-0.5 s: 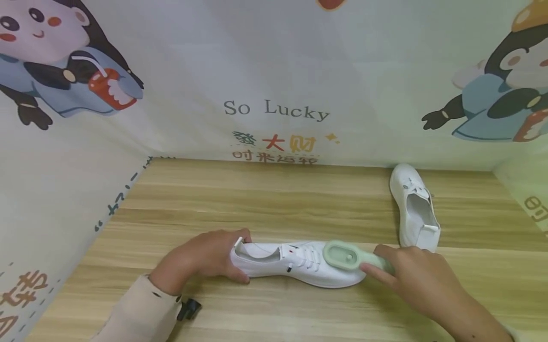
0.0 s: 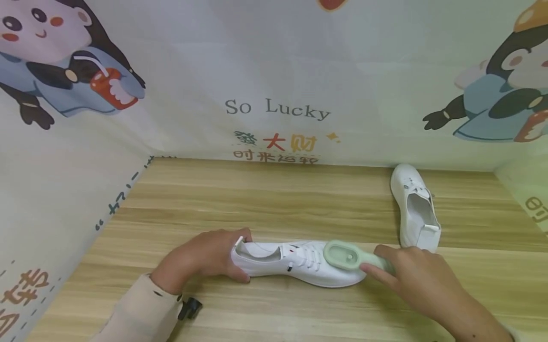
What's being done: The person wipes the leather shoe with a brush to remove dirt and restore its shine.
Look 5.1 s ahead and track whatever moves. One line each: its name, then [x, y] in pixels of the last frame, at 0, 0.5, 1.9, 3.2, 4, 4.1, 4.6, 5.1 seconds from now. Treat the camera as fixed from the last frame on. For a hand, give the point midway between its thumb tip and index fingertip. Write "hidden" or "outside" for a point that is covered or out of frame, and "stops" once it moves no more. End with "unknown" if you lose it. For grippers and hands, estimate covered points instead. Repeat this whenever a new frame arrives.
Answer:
light green shoe brush: [357, 258] [361, 257] [372, 260] [376, 265] [359, 263] [358, 261] [359, 257] [362, 256]
right hand: [353, 259] [357, 257] [366, 262] [378, 269] [360, 267] [358, 266] [359, 262] [362, 263]

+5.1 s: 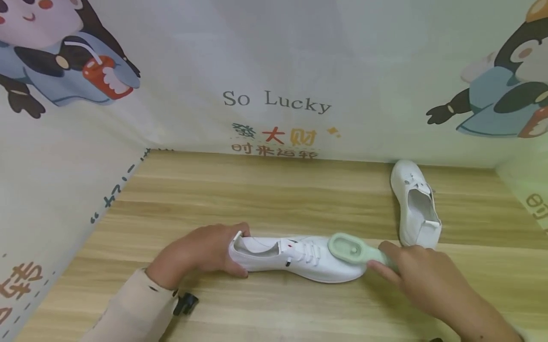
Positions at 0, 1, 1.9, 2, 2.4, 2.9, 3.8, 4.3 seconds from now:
light green shoe brush: [361, 252] [375, 261] [359, 261] [358, 258] [359, 255] [366, 253] [374, 264] [362, 257]
right hand: [361, 259] [375, 265] [361, 266] [358, 263] [356, 258] [363, 256] [378, 269] [359, 261]

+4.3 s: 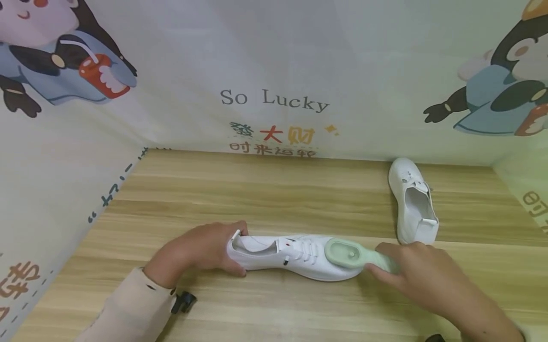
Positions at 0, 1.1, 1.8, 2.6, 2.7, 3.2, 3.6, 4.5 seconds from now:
light green shoe brush: [360, 256] [366, 252] [373, 261] [362, 255] [362, 254] [362, 251] [370, 254] [371, 264]
right hand: [357, 259] [362, 254] [376, 265] [360, 256] [360, 257] [359, 253] [369, 258] [374, 268]

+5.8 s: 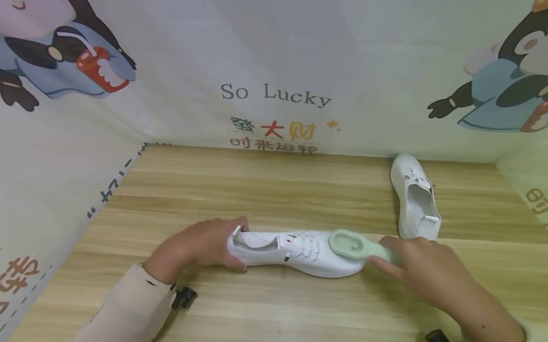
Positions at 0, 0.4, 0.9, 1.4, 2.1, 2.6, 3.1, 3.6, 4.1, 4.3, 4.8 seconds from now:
white leather shoe: [295, 252] [295, 252] [295, 252] [295, 252] [295, 251] [296, 251] [297, 250] [300, 243] [300, 234] stops
light green shoe brush: [362, 248] [369, 251] [375, 261] [363, 259] [359, 251] [363, 246] [362, 242] [363, 236] [360, 238] [361, 233] [362, 233]
left hand: [241, 249] [242, 249] [242, 249] [242, 251] [242, 250] [242, 249] [242, 248] [246, 239] [258, 221] [261, 225] [265, 227]
right hand: [358, 251] [368, 255] [378, 266] [364, 265] [359, 256] [359, 249] [359, 246] [361, 243] [358, 242] [360, 240] [359, 237]

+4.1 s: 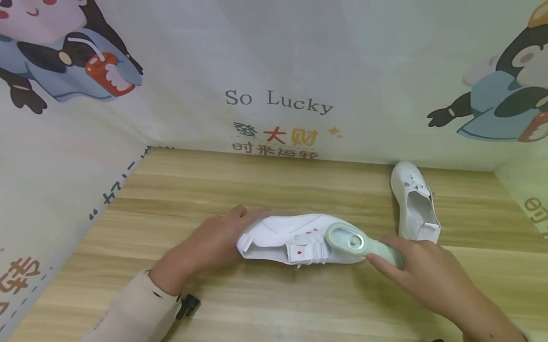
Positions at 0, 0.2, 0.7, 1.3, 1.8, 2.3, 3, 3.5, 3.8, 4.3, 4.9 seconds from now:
white leather shoe: [301, 239] [301, 240] [302, 241] [301, 243] [302, 257] [299, 262] [294, 266] [275, 265] [263, 262] [273, 264] [289, 265]
light green shoe brush: [360, 244] [361, 239] [362, 239] [360, 242] [361, 236] [356, 248] [340, 259] [316, 265] [304, 265] [314, 267] [331, 266]
left hand: [259, 226] [262, 229] [266, 232] [260, 223] [258, 232] [262, 228] [261, 236] [263, 238] [267, 238] stops
right hand: [358, 248] [361, 246] [359, 243] [359, 248] [358, 238] [351, 248] [339, 255] [315, 260] [303, 263] [313, 260] [330, 260]

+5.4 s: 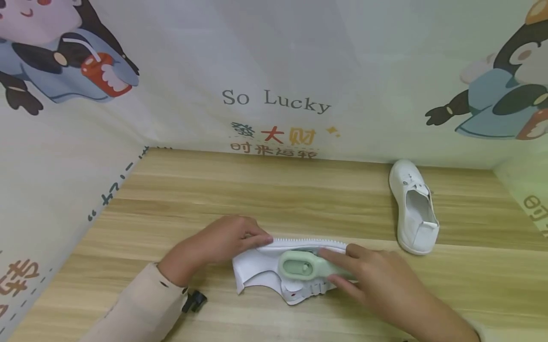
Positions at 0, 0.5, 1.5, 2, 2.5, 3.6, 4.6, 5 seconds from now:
white leather shoe: [273, 264] [268, 264] [288, 266] [288, 265] [269, 265] [283, 264] [270, 264] [266, 264]
light green shoe brush: [314, 266] [308, 269] [332, 268] [330, 269] [310, 271] [324, 269] [310, 273] [305, 273]
right hand: [312, 259] [308, 261] [344, 263] [341, 264] [322, 264] [337, 262] [326, 272] [320, 271]

